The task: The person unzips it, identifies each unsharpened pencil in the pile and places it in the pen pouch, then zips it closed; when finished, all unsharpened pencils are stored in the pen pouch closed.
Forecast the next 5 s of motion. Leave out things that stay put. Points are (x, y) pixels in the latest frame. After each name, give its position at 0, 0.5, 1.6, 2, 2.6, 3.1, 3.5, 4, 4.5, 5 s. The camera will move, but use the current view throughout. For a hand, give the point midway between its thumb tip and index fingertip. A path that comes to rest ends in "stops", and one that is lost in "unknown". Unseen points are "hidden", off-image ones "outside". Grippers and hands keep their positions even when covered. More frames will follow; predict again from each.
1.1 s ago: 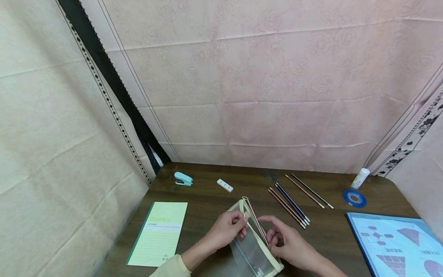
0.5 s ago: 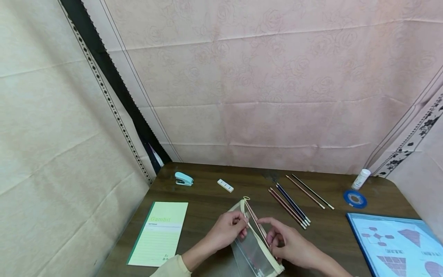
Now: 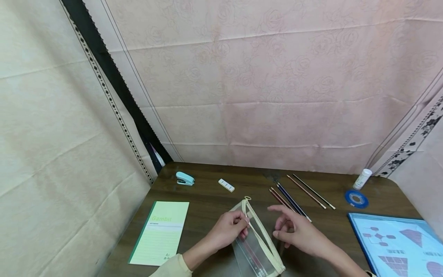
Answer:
dark striped unsharpened pencil: (314, 191) (314, 191) (314, 191) (314, 191) (313, 191) (314, 190) (314, 188) (307, 181) (287, 193) (272, 212)
right hand: (269, 220) (288, 194) (312, 181) (309, 186) (309, 187) (308, 187) (309, 184) (304, 178) (284, 189) (270, 209)

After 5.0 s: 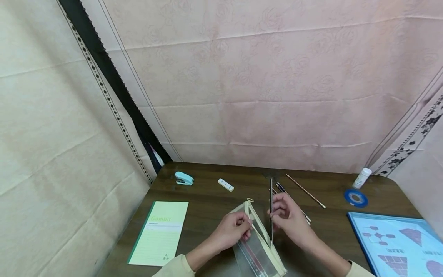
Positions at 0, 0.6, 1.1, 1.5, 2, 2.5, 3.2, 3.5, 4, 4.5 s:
dark striped unsharpened pencil: (271, 212) (262, 227) (260, 230) (260, 235) hidden hidden hidden hidden hidden hidden
left hand: (250, 225) (250, 224) (250, 226) (250, 226) (249, 226) (250, 227) (248, 229) (245, 202) (247, 208) (246, 204)
right hand: (270, 209) (261, 229) (260, 233) (260, 237) (260, 223) (256, 200) (250, 201) (251, 202) (252, 204) (253, 206)

